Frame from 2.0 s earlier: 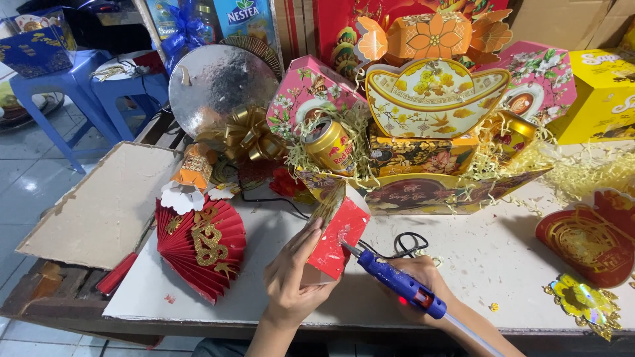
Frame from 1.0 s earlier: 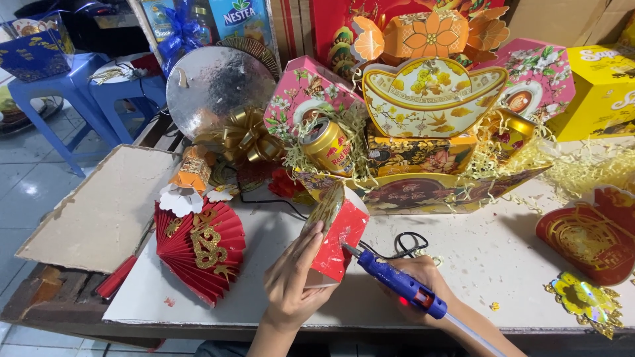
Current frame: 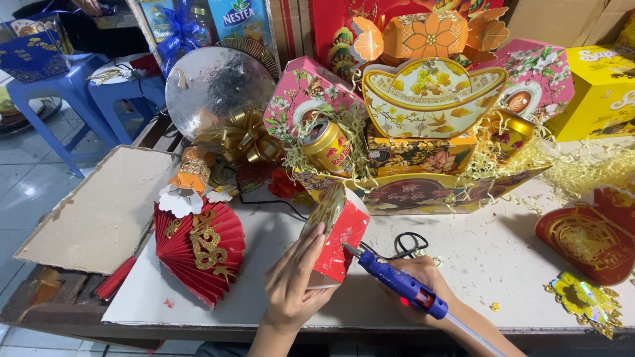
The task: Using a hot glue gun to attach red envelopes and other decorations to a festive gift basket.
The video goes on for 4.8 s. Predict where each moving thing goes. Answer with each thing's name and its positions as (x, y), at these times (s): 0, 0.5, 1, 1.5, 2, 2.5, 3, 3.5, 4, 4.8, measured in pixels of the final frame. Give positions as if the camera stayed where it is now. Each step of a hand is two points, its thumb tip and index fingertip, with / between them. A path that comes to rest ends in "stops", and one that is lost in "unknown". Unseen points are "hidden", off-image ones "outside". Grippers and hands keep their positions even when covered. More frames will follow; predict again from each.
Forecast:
left hand: (343, 257)/(321, 237) (342, 258)/(321, 238) (343, 258)/(321, 239) (336, 254)/(321, 238) (340, 255)/(322, 238) (337, 257)/(324, 239) (342, 261)/(307, 237) (342, 261)/(310, 237) stops
right hand: (397, 299)/(394, 297) (385, 292)/(391, 294) (389, 298)/(389, 294) (382, 290)/(388, 292) (388, 298)/(393, 296) (392, 299)/(391, 294) (383, 285)/(386, 277) (382, 296)/(377, 283) (391, 301)/(376, 285) (381, 292)/(380, 291)

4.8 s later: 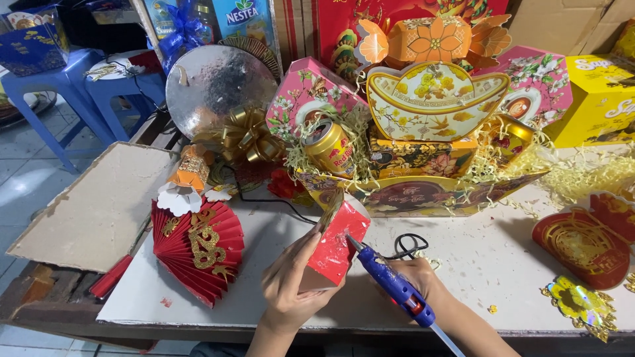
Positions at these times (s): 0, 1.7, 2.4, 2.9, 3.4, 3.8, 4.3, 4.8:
blue hot glue gun: (395, 285) (400, 281) (400, 282) (404, 286) (405, 282) (405, 293) (384, 295) (435, 278)
left hand: (347, 265)/(316, 238) (349, 265)/(320, 239) (348, 264)/(321, 239) (346, 260)/(315, 235) (347, 263)/(317, 237) (345, 264)/(313, 239) (339, 261)/(314, 240) (348, 281)/(306, 244)
right hand: (381, 293)/(380, 292) (379, 290)/(379, 281) (383, 295)/(380, 283) (409, 260)/(375, 269) (413, 260)/(384, 271) (404, 315)/(382, 294) (385, 280)/(391, 282) (403, 296)/(400, 284)

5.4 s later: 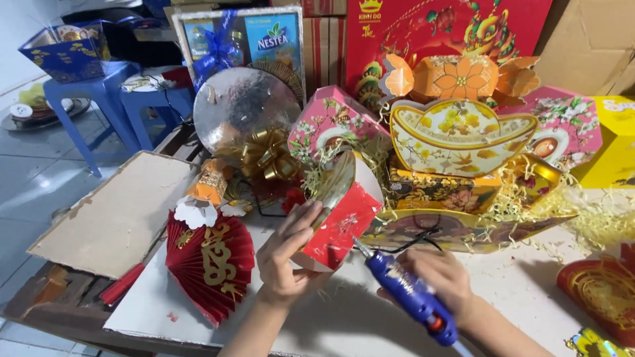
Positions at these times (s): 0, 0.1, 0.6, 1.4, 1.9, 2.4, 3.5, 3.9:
blue hot glue gun: (409, 295) (392, 302) (389, 296) (424, 291) (425, 295) (430, 298) (403, 303) (398, 302)
red and gold ingot-shaped box: (337, 214) (341, 222) (340, 223) (337, 216) (339, 222) (342, 223) stops
left hand: (345, 269)/(310, 232) (349, 281)/(311, 236) (344, 285)/(309, 243) (345, 262)/(305, 239) (345, 265)/(308, 242) (346, 269)/(310, 244) (342, 280)/(308, 248) (342, 275)/(306, 247)
right hand: (383, 296)/(408, 258) (392, 284)/(391, 280) (394, 279)/(389, 273) (391, 299)/(408, 272) (390, 305)/(406, 279) (395, 306)/(404, 273) (373, 310)/(396, 284) (369, 306)/(397, 286)

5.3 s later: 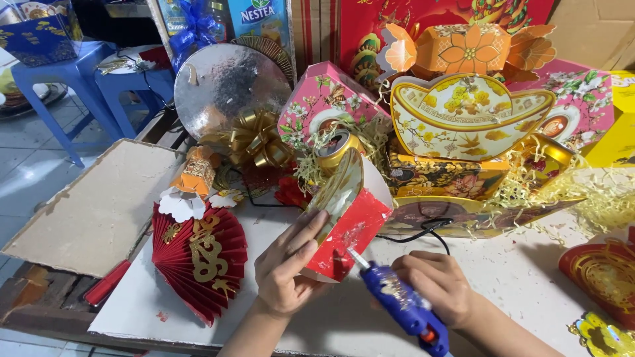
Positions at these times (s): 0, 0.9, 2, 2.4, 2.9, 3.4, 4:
blue hot glue gun: (404, 305) (404, 288) (363, 289) (295, 258) (310, 258) stops
red and gold ingot-shaped box: (344, 216) (341, 229) (116, 233) (197, 314) outside outside outside
left hand: (346, 276)/(310, 245) (346, 266)/(298, 239) (155, 288)/(94, 290) (214, 347)/(162, 326) outside (313, 355)/(280, 335) (317, 318)/(300, 286)
right hand: (371, 301)/(395, 277) (405, 270)/(409, 264) (357, 308)/(366, 282) (312, 281)/(308, 262) (352, 311)/(323, 316) outside outside

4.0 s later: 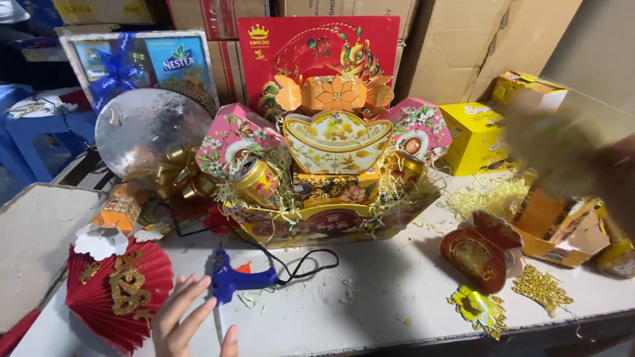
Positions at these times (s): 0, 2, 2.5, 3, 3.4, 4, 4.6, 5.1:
red and gold ingot-shaped box: (556, 144) (469, 68) (472, 76) (477, 56) (490, 197) (454, 102) (448, 61) (441, 68)
right hand: (568, 169)/(579, 186) (511, 61)/(509, 50) (521, 44)/(519, 37) (522, 25)/(518, 13) (469, 112)/(466, 132) (512, 56)/(508, 81) (466, 58)/(479, 51) (457, 64)/(470, 59)

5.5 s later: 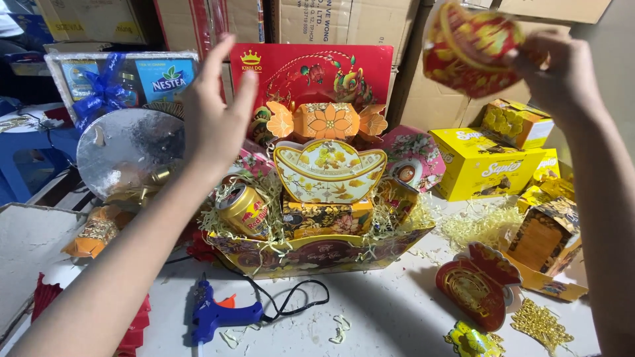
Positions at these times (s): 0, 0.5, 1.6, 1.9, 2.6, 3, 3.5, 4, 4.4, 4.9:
red and gold ingot-shaped box: (472, 52) (497, 258) (441, 94) (431, 102) (429, 103) stops
left hand: (257, 68)/(236, 34) (404, 177)/(420, 185) (231, 93)/(202, 67) (236, 105)/(207, 83) (240, 100)/(233, 94) (242, 102)/(243, 104) (242, 101)/(244, 106) (247, 104)/(248, 105) (242, 105)/(231, 95) (242, 107)/(238, 102)
right hand: (508, 57)/(516, 56) (528, 181)/(437, 135) (463, 81)/(465, 78) (450, 88)/(454, 85) (449, 88)/(451, 86) (445, 86)/(447, 85) (443, 88)/(446, 86) (442, 89)/(446, 84) (437, 80)/(445, 87) (440, 87)/(445, 87)

